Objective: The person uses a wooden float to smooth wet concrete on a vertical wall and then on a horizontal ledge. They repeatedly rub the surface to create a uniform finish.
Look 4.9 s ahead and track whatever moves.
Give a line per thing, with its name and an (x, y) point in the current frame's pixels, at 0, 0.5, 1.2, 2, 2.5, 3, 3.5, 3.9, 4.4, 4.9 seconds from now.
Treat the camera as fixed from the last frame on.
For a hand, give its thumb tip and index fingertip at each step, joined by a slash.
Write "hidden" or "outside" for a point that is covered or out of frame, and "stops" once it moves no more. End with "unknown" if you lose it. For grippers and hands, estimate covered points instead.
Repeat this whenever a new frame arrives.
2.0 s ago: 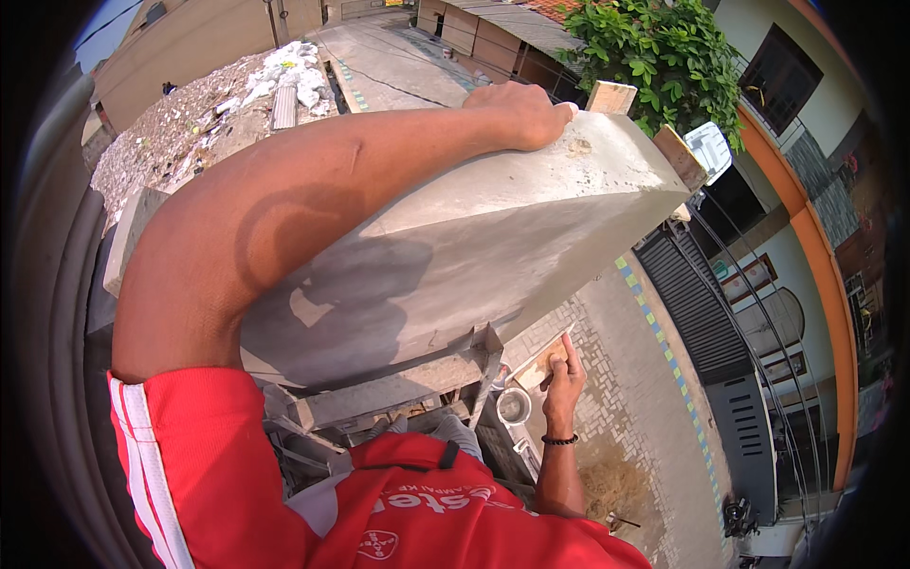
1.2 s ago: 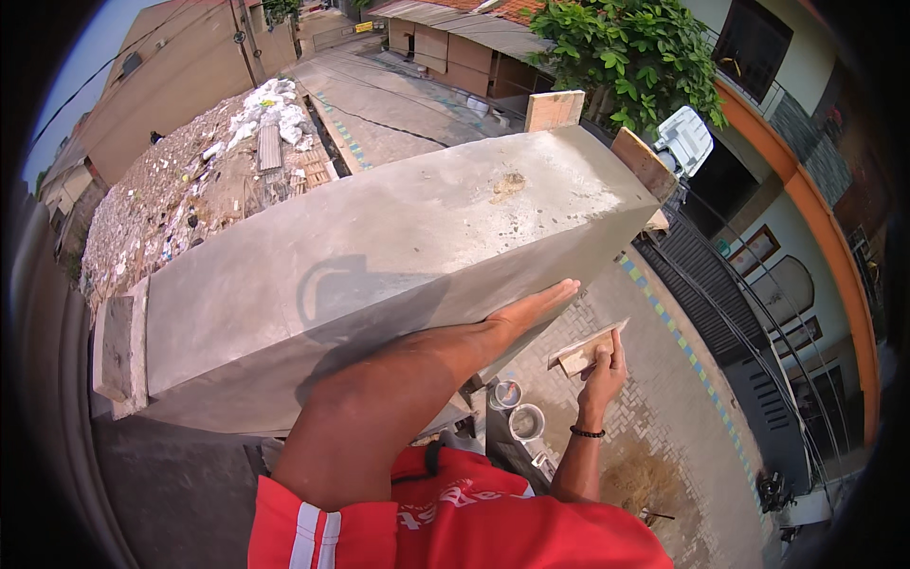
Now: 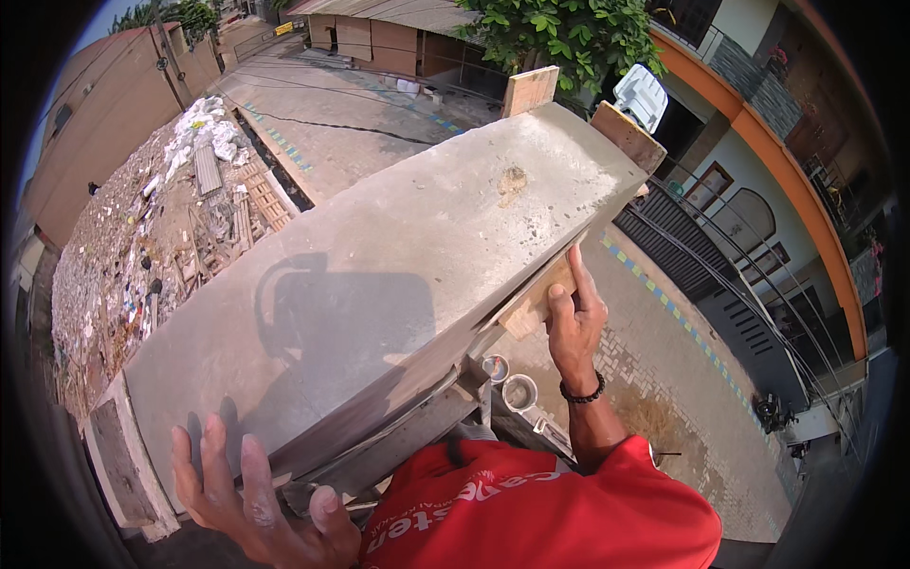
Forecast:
wooden float: (537, 294) (598, 256) (475, 361) (563, 279) (568, 272) (581, 256) (582, 238) (593, 257) (607, 241) (594, 238)
left hand: (318, 493)/(238, 434) (285, 454)/(242, 410) (303, 471)/(266, 427) (270, 451)/(213, 404) (248, 457)/(209, 414) (292, 425)/(243, 383) (287, 427)/(249, 390) (283, 431)/(253, 398) (288, 440)/(259, 406) (288, 437)/(243, 408)
right hand: (561, 288)/(571, 250) (611, 256)/(618, 223) (495, 355)/(504, 325) (569, 288)/(577, 254) (575, 281)/(587, 244) (588, 265)/(596, 227) (597, 249)/(606, 211) (595, 263)/(602, 226) (620, 249)/(624, 220) (610, 253)/(616, 220)

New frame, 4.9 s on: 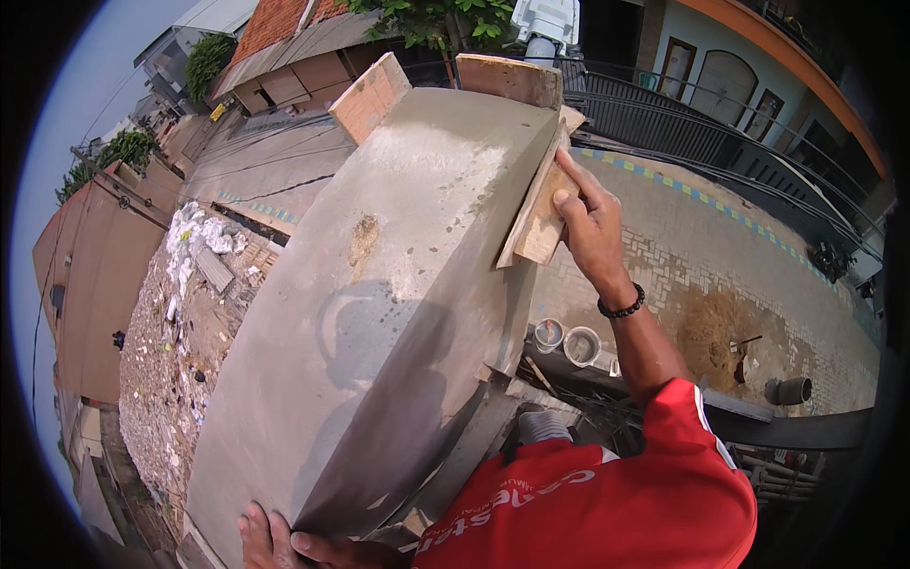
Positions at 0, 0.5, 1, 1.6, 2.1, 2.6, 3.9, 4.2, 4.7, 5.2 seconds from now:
wooden float: (540, 203) (510, 236) (541, 220) (528, 216) (564, 243) (580, 230) hidden hidden (571, 287) (478, 364)
left hand: (295, 526)/(262, 513) (271, 524)/(252, 521) (272, 528)/(253, 507) (290, 534)/(270, 523) (318, 549)/(290, 534) (311, 565)/(289, 541) (299, 554)/(274, 532) (304, 554)/(275, 535) (288, 544)/(260, 525) (273, 531)/(251, 511)
right hand: (564, 213)/(558, 169) (527, 252)/(524, 210) (566, 249)/(555, 212) (537, 225)/(523, 207) (548, 242)/(545, 226) (549, 233)/(556, 212) (558, 294)/(552, 280) (556, 295)/(553, 285) (562, 291)/(583, 254) (493, 361)/(491, 311)

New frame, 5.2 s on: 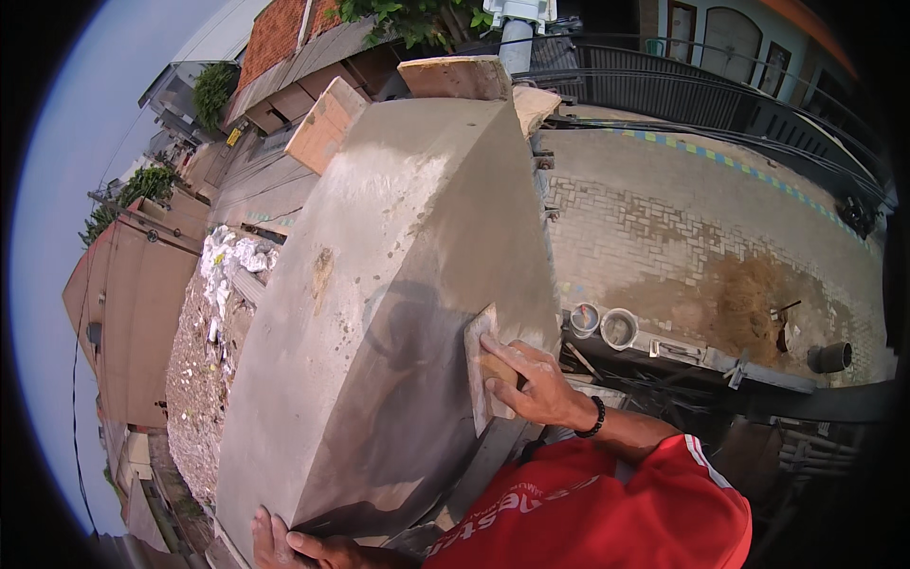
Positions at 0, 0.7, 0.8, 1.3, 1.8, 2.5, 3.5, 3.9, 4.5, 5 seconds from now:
wooden float: (488, 368) (536, 204) (494, 221) (486, 262) (507, 324) (529, 204) (453, 364) (450, 321) (521, 327) (635, 228)
left hand: (289, 533)/(271, 517) (291, 527)/(275, 509) (292, 526)/(276, 508) (302, 531)/(285, 512) (309, 537)/(294, 517) (307, 530)/(286, 515) (277, 526)/(260, 506) (288, 525)/(274, 506) (304, 525)/(289, 507) (308, 527)/(296, 511)
right hand: (503, 364)/(499, 313) (535, 215)/(536, 157) (505, 233)/(506, 172) (498, 278)/(494, 209) (522, 290)/(516, 221) (541, 222)/(541, 172) (472, 363)/(466, 302) (472, 328)/(462, 258) (536, 349)/(520, 285) (657, 218)/(646, 160)

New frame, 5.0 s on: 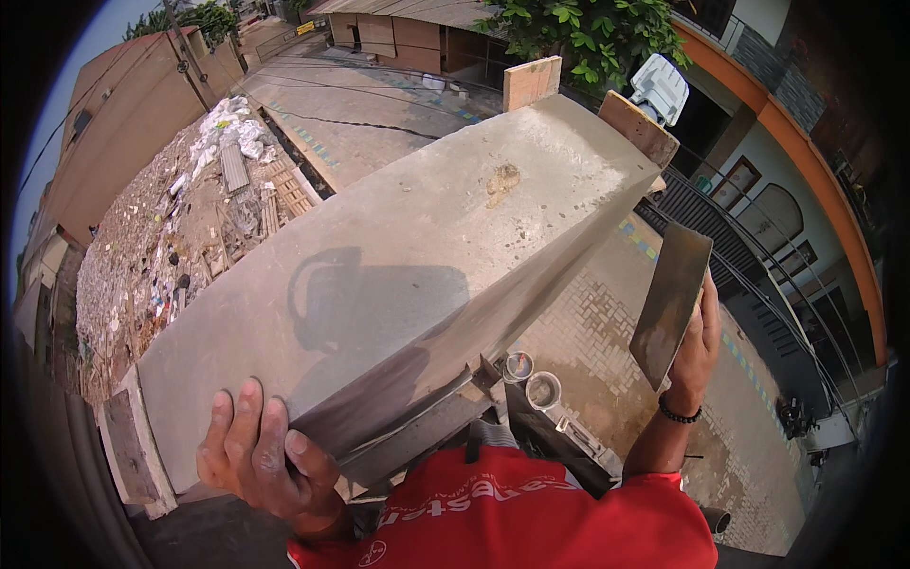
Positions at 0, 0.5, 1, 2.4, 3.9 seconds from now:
wooden float: (670, 302) (605, 395) (574, 463) (577, 408) (540, 446)
left hand: (282, 430)/(265, 403) (447, 438)/(440, 411) (436, 446)/(415, 405) (417, 457)/(381, 428) (320, 454)/(309, 437)
right hand: (693, 301)/(698, 263) (612, 387)/(618, 376) (581, 459)/(575, 462) (581, 408)/(578, 408) (540, 446)/(538, 448)

